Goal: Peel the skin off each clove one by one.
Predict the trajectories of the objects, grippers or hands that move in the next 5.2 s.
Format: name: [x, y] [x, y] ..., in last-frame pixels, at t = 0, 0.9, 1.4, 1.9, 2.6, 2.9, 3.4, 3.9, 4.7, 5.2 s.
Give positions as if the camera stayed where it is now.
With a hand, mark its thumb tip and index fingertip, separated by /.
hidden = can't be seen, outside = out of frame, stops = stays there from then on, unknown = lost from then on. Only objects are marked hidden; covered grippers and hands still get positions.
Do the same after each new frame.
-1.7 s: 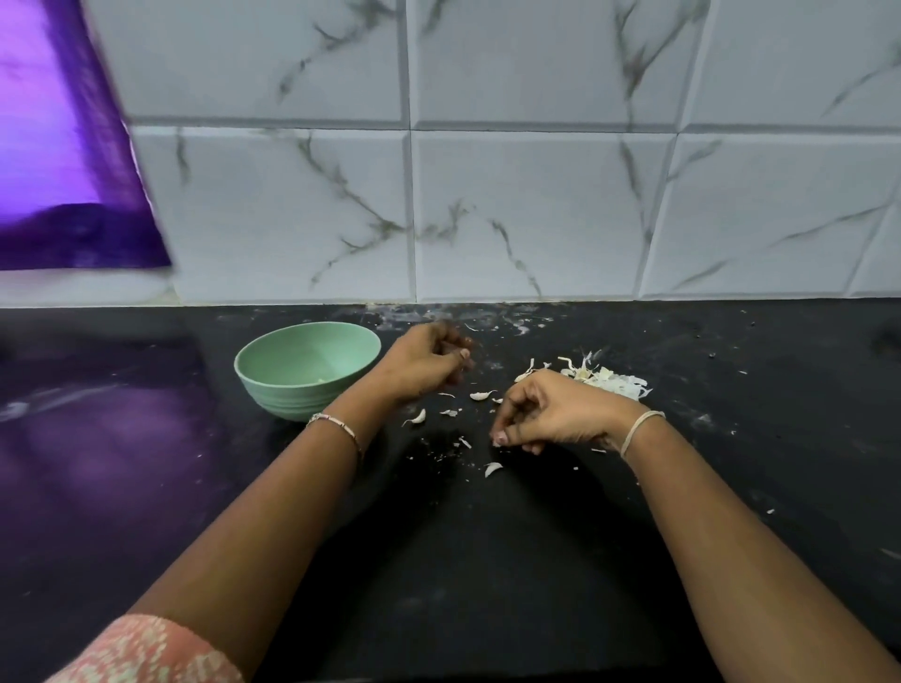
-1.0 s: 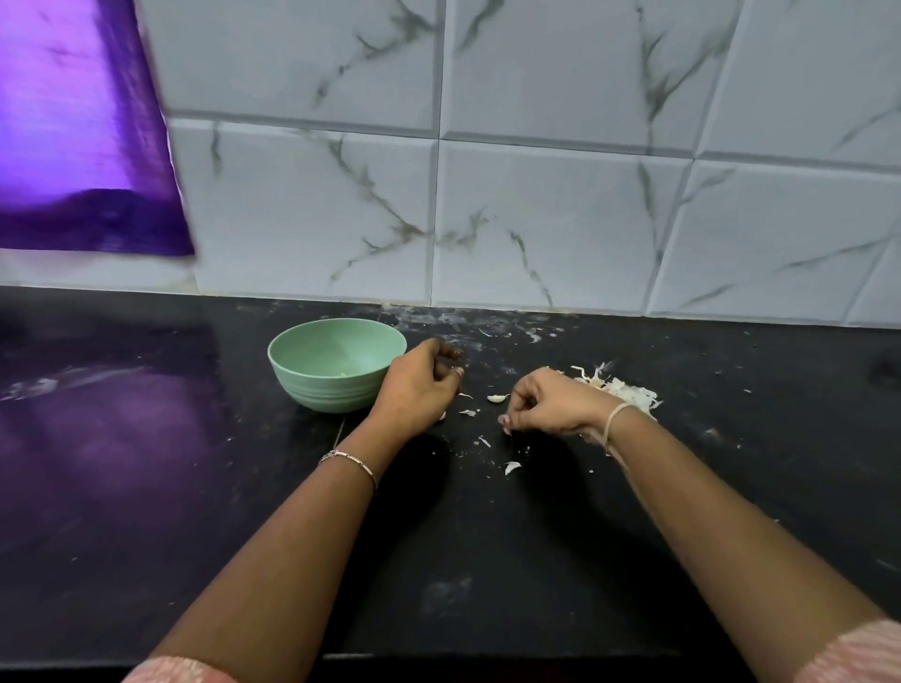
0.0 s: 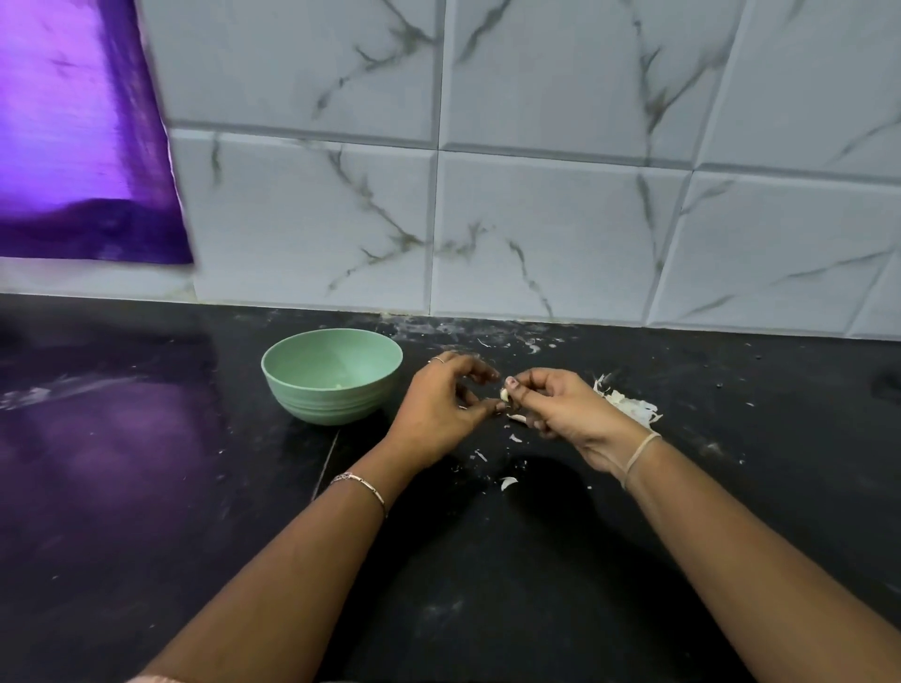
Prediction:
small garlic clove: [504, 394] [503, 379] [508, 382] [492, 358] [501, 383] [506, 392] [507, 399] [509, 389] stops
left hand: [502, 407]/[499, 379] [501, 387]/[504, 378] [507, 386]/[514, 379] [495, 359]/[492, 353] [502, 384]/[500, 381] [505, 388]/[508, 385] [504, 397]/[509, 389] [509, 398]/[516, 381] stops
right hand: [502, 383]/[502, 394] [505, 371]/[504, 382] [512, 373]/[507, 384] [527, 381]/[528, 391] [579, 357]/[576, 378] [506, 401]/[510, 401] [503, 408]/[505, 415] [514, 397]/[510, 401] [511, 385]/[511, 387] [512, 386]/[523, 392]

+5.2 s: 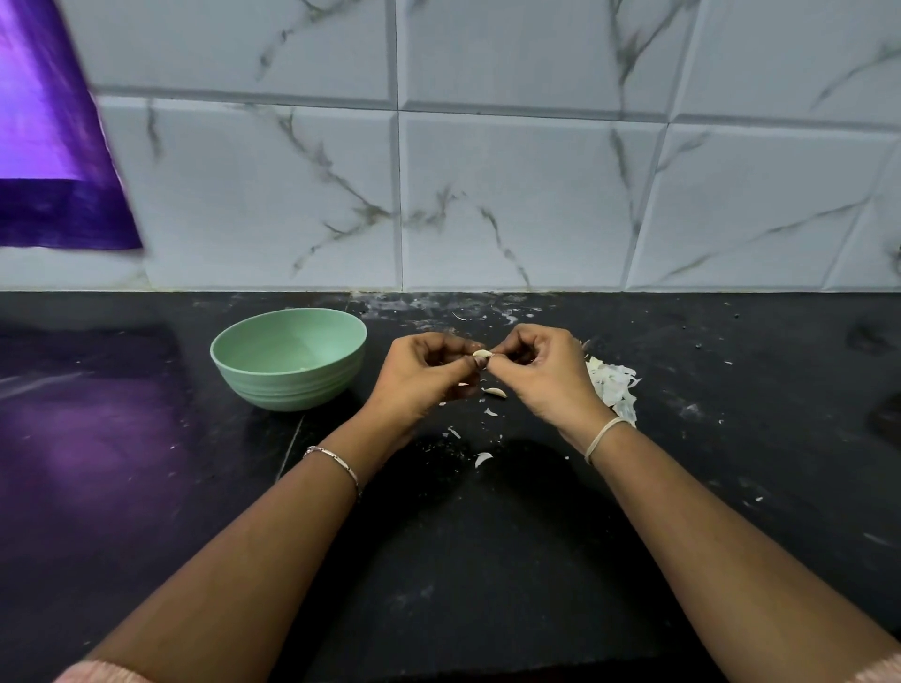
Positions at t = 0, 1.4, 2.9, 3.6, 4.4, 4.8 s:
small garlic clove: [481, 355] [487, 361] [480, 357] [481, 358] [483, 355] [464, 338]
left hand: [481, 364]/[484, 356] [479, 366]/[487, 361] [476, 363]/[482, 354] [476, 359]/[476, 355] [480, 359]/[481, 371] [464, 338]/[459, 351]
right hand: [484, 358]/[495, 364] [492, 365]/[495, 365] [509, 367]/[492, 352] [482, 362]/[493, 350] [489, 362]/[494, 347] [527, 352]/[531, 359]

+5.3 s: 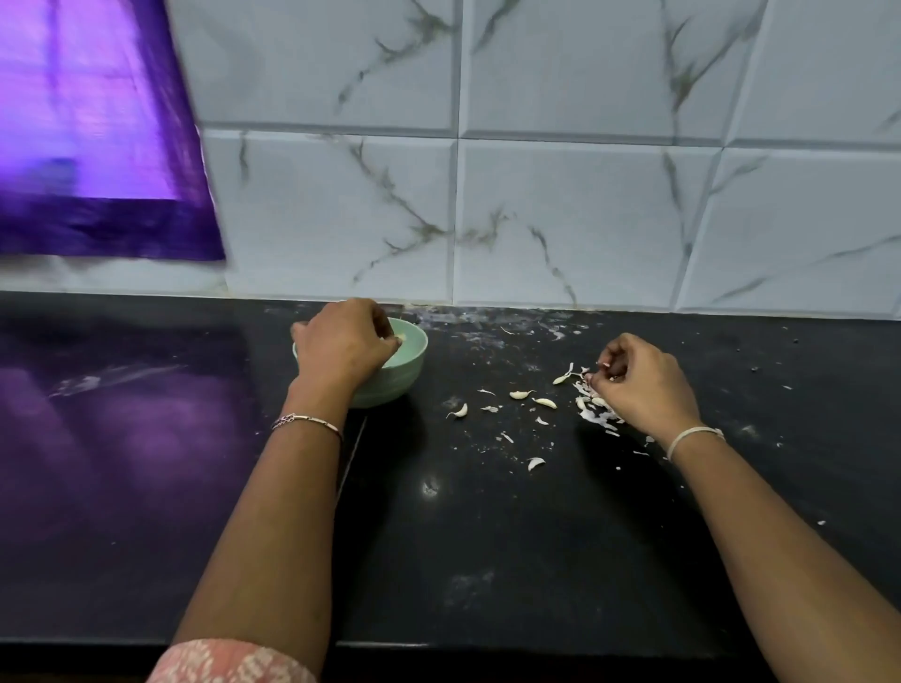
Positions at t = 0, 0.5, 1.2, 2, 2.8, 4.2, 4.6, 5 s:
curved garlic clove: [460, 411] [460, 411] [505, 387] [536, 370] [533, 379] [523, 383] [536, 367] [535, 345]
left hand: [393, 333]/[388, 334] [453, 331]/[450, 317] [502, 383]/[508, 378] [529, 372]/[533, 369] [531, 387]/[535, 384] [479, 384]/[479, 383] [531, 390]/[530, 362] [537, 352]/[531, 346]
right hand: [592, 375]/[601, 368] [595, 381]/[596, 370] [610, 386]/[592, 372] [552, 389]/[574, 366] [532, 380]/[536, 375] [523, 385]/[521, 384] [539, 364]/[534, 366] [537, 337]/[529, 358]

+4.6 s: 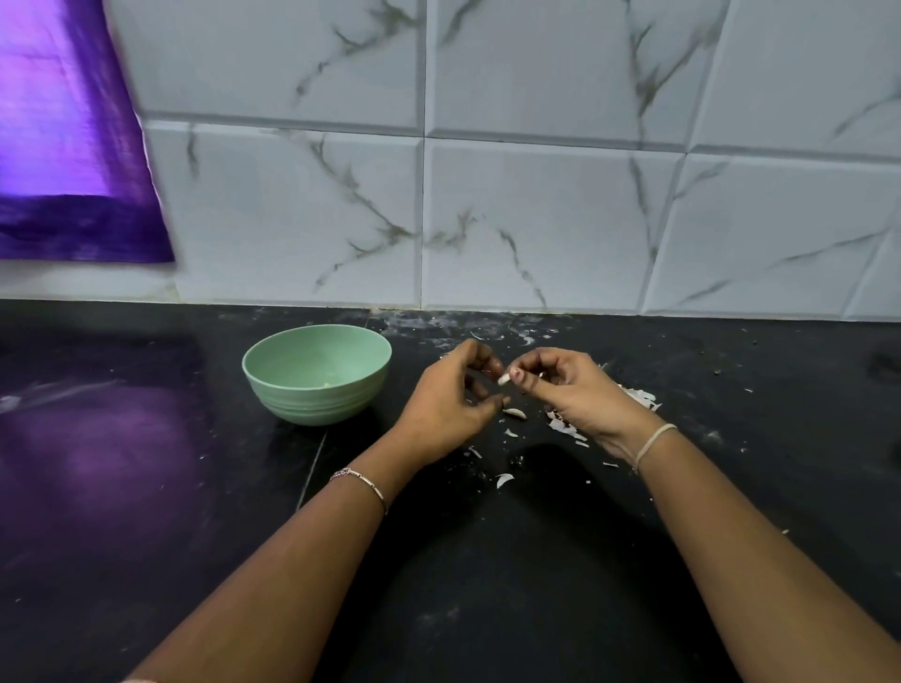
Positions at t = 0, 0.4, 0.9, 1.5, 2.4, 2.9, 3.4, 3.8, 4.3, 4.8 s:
curved garlic clove: [504, 379] [503, 356] [498, 361] [497, 367] [484, 356] [495, 363] [500, 365] [500, 368] [484, 364] [496, 373]
left hand: [500, 402]/[498, 373] [506, 363]/[500, 356] [494, 373]/[497, 362] [498, 375]/[494, 365] [485, 370]/[483, 361] [495, 373]/[492, 361] [499, 376]/[503, 361] [497, 373]/[500, 365] [487, 366]/[490, 359] [497, 378]/[496, 364]
right hand: [508, 375]/[503, 377] [505, 346]/[498, 369] [498, 355]/[502, 363] [501, 365]/[498, 367] [504, 347]/[494, 353] [494, 366]/[497, 367] [500, 365]/[499, 367] [502, 370]/[500, 374] [583, 384]/[587, 388] [526, 360]/[525, 363]

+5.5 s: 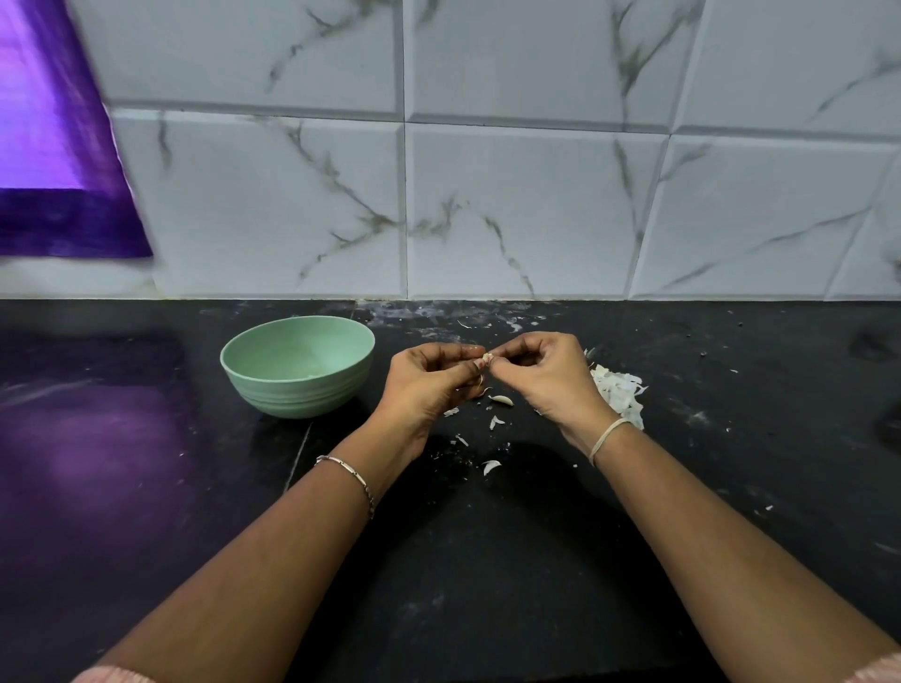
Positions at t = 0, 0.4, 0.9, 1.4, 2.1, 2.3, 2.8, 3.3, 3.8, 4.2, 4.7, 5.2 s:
left hand: [486, 368]/[483, 359] [488, 363]/[488, 354] [482, 363]/[487, 353] [482, 365]/[489, 352] [480, 361]/[482, 362] [478, 357]/[481, 361] [495, 367]/[500, 372] [492, 365]/[493, 372] [482, 364]/[486, 366] [487, 370]/[492, 372] [467, 359]/[472, 367] [480, 360]/[481, 360]
right hand: [487, 362]/[487, 359] [486, 359]/[492, 357] [503, 351]/[500, 346] [484, 356]/[489, 357] [492, 348]/[491, 353] [500, 351]/[501, 355] [568, 382]/[579, 376] [505, 367]/[497, 354] [492, 357]/[491, 349] [495, 358]/[488, 350] [495, 360]/[490, 358] [494, 366]/[489, 354]

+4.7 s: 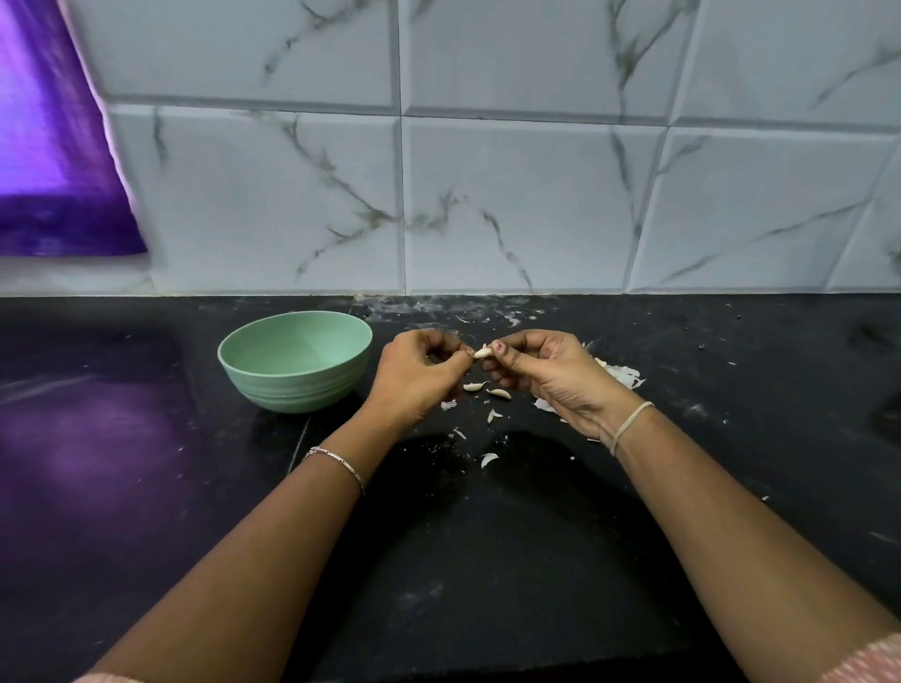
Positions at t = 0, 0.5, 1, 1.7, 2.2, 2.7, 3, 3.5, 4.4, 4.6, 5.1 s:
curved garlic clove: [483, 352] [485, 352] [477, 355] [460, 344] [535, 316] [544, 321] [536, 327] [527, 328] [513, 341] stops
left hand: [464, 352]/[469, 361] [477, 354]/[478, 353] [466, 354]/[467, 352] [459, 347]/[461, 350] [464, 342]/[469, 345] [512, 358]/[527, 353] [527, 345]/[532, 334] [520, 330]/[524, 328] [506, 344]/[506, 346] stops
right hand: [492, 353]/[487, 351] [491, 360]/[486, 348] [475, 360]/[483, 352] [486, 350]/[481, 350] [541, 317]/[542, 309] [552, 324]/[548, 314] [544, 327]/[542, 320] [527, 336]/[529, 327] [515, 351]/[517, 345] [508, 353]/[512, 345] [506, 353]/[509, 345]

